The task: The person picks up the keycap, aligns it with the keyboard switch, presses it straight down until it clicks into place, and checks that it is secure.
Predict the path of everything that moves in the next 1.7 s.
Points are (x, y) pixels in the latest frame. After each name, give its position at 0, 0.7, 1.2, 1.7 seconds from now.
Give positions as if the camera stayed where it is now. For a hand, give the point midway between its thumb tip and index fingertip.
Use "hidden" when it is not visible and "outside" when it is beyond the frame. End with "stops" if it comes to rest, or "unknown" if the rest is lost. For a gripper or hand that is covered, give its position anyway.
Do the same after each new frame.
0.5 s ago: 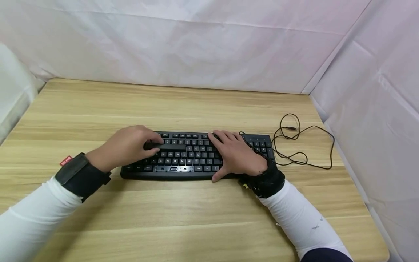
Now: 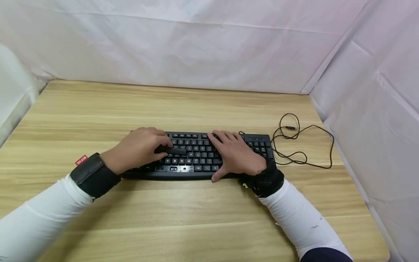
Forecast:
black spacebar keycap: (171, 151) (177, 166) (178, 166) hidden
left hand: (167, 152) (175, 169) (174, 170) unknown

